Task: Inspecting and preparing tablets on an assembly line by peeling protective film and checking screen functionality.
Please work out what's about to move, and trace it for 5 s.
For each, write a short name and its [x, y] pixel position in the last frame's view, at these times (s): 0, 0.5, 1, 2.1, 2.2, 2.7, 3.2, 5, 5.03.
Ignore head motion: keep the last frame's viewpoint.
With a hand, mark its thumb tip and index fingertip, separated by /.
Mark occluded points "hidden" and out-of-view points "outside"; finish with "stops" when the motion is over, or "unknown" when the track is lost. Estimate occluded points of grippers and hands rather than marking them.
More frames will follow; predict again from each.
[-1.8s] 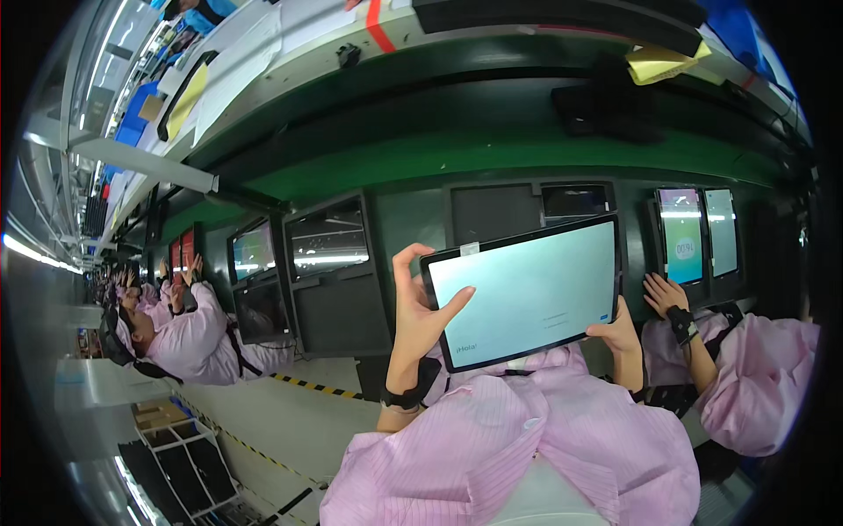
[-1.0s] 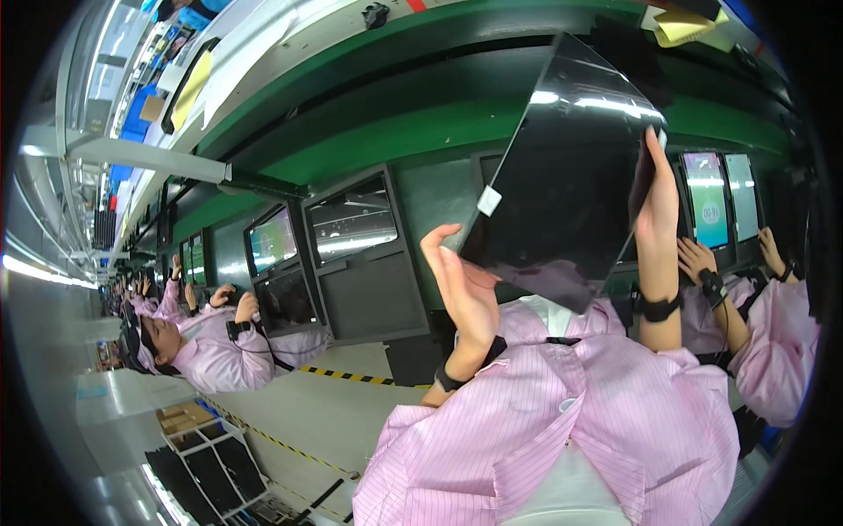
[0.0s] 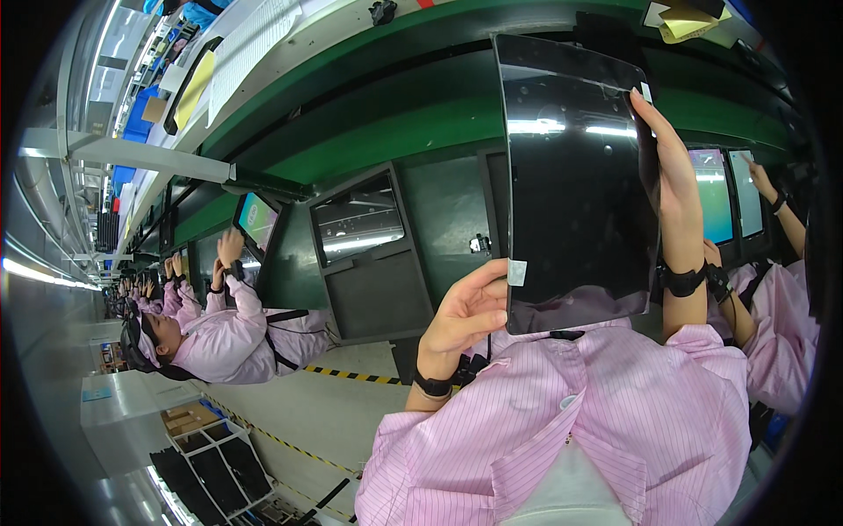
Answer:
grey tablet with white tabs: [581, 187] [580, 184] [577, 186] [581, 180] [582, 182] [548, 229] [551, 223] [543, 210] [543, 210]
left hand: [498, 323]/[515, 256] [498, 324]/[513, 257] [496, 320]/[516, 256] [507, 294]/[516, 276] [511, 286]/[519, 274] [496, 284]/[516, 270] [496, 283]/[514, 266] [475, 241]/[479, 232] [476, 240]/[480, 232]
right hand: [639, 96]/[626, 93] [638, 94]/[626, 90] [631, 98]/[614, 100] [639, 105]/[624, 99] [637, 117]/[623, 110] [581, 173]/[570, 177] [583, 167]/[573, 172] [557, 166]/[558, 171] [557, 167]/[559, 170]

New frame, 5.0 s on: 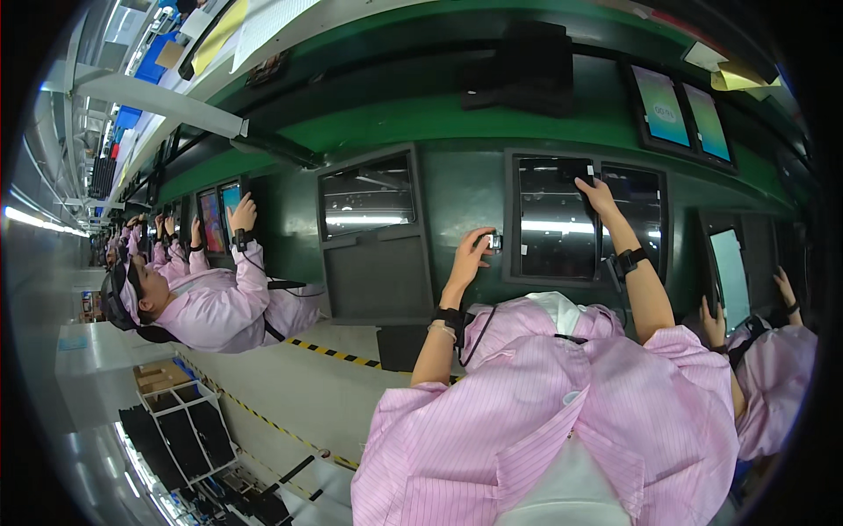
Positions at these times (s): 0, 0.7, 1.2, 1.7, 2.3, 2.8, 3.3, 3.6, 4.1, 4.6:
grey tablet with white tabs: [556, 218] [569, 223] [569, 223] [569, 223] [569, 223] [560, 217] [548, 228] [579, 267] [527, 268] [537, 275]
left hand: [486, 237]/[491, 230] [485, 234]/[476, 216] [700, 99]/[690, 76] [705, 88]/[701, 80] [712, 89]/[710, 83] [531, 233]/[520, 236] [500, 207]/[514, 190] [604, 222]/[592, 234] [497, 223]/[506, 250] [504, 227]/[505, 250]
right hand: [576, 179]/[576, 182] [623, 161]/[628, 157] [717, 106]/[720, 103] [718, 99]/[723, 90] [724, 96]/[729, 92] [600, 213]/[604, 214] [584, 209]/[583, 213] [537, 242]/[535, 251] [637, 365]/[653, 357] [651, 308]/[667, 298]

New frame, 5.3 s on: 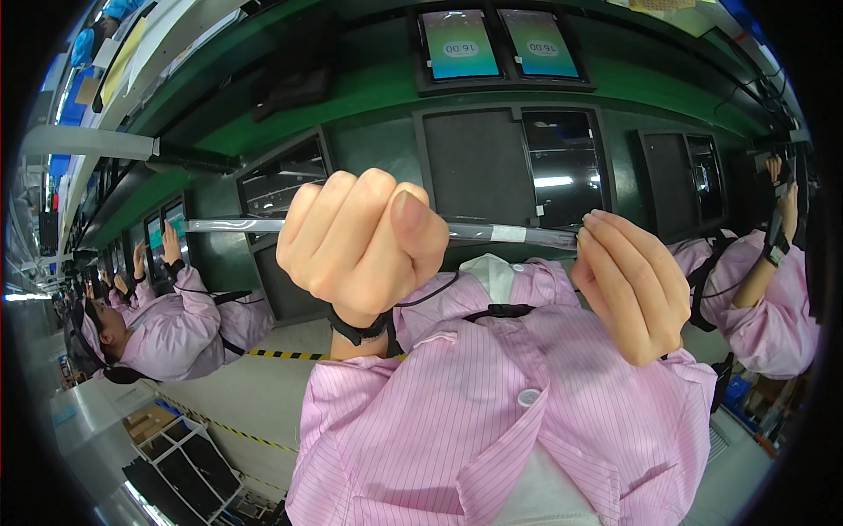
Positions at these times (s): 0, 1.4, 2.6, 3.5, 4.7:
grey tablet with white tabs: [395, 229] [369, 225] [348, 224] [285, 296] hidden
left hand: [381, 174]/[395, 210] [285, 197]/[344, 220] [325, 214]/[367, 219] [341, 244]/[369, 250] [280, 325]/[284, 335]
right hand: [586, 254]/[597, 233] [560, 239]/[548, 196] [538, 222]/[542, 214] [531, 238]/[540, 229] unknown

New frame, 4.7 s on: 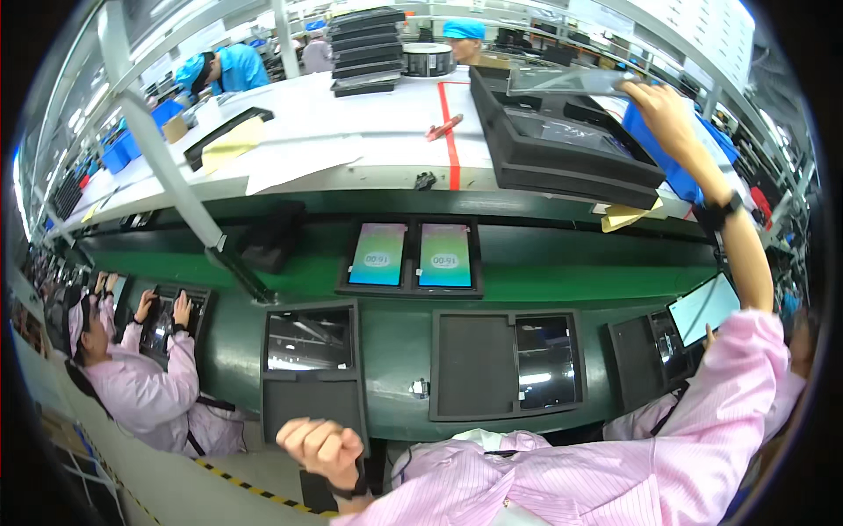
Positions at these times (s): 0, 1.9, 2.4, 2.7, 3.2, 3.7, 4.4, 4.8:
left hand: [345, 423]/[341, 433] [295, 448]/[300, 455] [307, 351]/[315, 357] [308, 350]/[311, 352] [300, 355]/[298, 357] [267, 366]/[259, 364] [303, 355]/[303, 367] [305, 352]/[306, 357]
right hand: [641, 102]/[624, 86] [579, 262]/[559, 233] [599, 397]/[596, 362] [563, 453]/[558, 438] outside [571, 465]/[576, 463] [696, 335]/[696, 324] [713, 341]/[712, 335]

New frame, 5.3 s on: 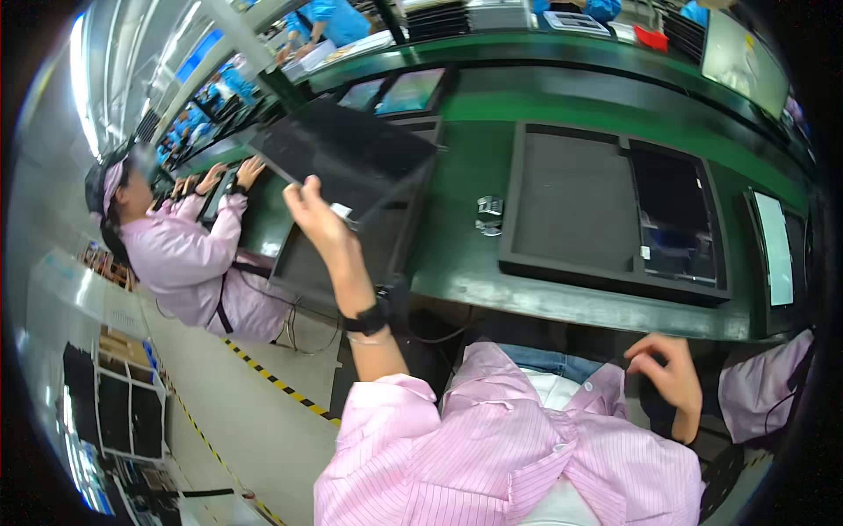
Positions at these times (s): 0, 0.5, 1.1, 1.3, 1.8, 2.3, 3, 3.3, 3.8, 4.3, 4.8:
grey tablet with white tabs: [345, 158] [561, 240] [566, 271] [585, 200] [622, 244] [623, 246] [602, 233] [611, 230] stops
left hand: [310, 175]/[310, 182] [493, 252]/[500, 225] [518, 259]/[499, 246] [495, 245]/[473, 238] [543, 335]/[567, 285] [547, 356]/[580, 287] [531, 333]/[560, 273] [540, 323]/[571, 262] [543, 302]/[561, 266] [541, 292]/[561, 259] [543, 292]/[565, 262]
right hand: [637, 364]/[634, 359] [606, 248]/[631, 196] [648, 281]/[677, 217] [689, 249]/[722, 210] [670, 237]/[674, 213] [672, 236]/[676, 214] [649, 225]/[656, 206] [655, 223]/[660, 205] [641, 228]/[659, 208] stops

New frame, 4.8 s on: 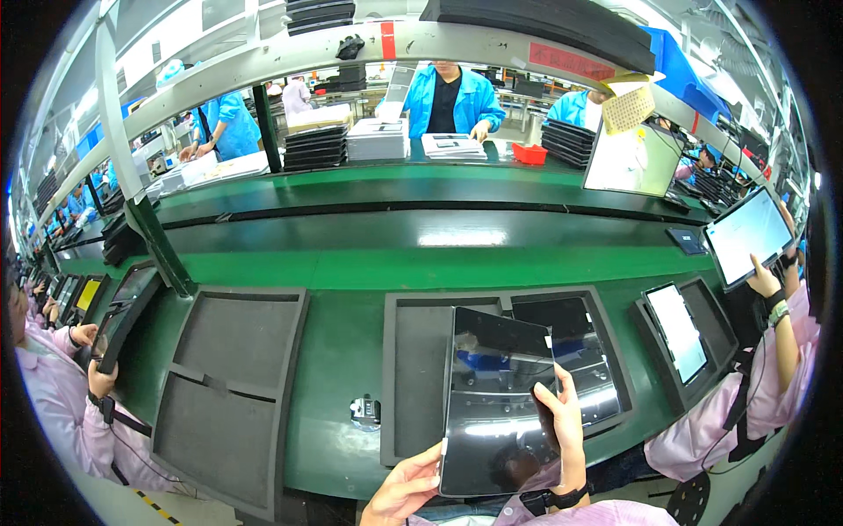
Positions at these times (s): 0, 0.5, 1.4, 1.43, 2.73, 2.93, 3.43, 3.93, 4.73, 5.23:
grey tablet with white tabs: [501, 401] [507, 395] [513, 402] [512, 403] [501, 478] [599, 470] [594, 475] [598, 462] [549, 482] [544, 452]
clear protective film: hidden hidden hidden hidden [493, 514] [577, 510] [543, 492] [560, 472] outside hidden
left hand: [440, 484]/[455, 443] [479, 472]/[459, 405] [490, 493]/[482, 444] [492, 502]/[482, 451] [458, 478]/[470, 486] [549, 476]/[543, 496] [457, 497]/[466, 513] [474, 449]/[481, 475] [647, 485]/[631, 488] unknown
right hand: [534, 387]/[549, 362] [546, 384]/[549, 362] [553, 375]/[550, 361] [554, 375]/[550, 361] [543, 419]/[527, 421] [537, 410]/[510, 423] [569, 399]/[544, 426] [584, 371]/[571, 425] [631, 369]/[574, 397] [602, 362]/[568, 388]

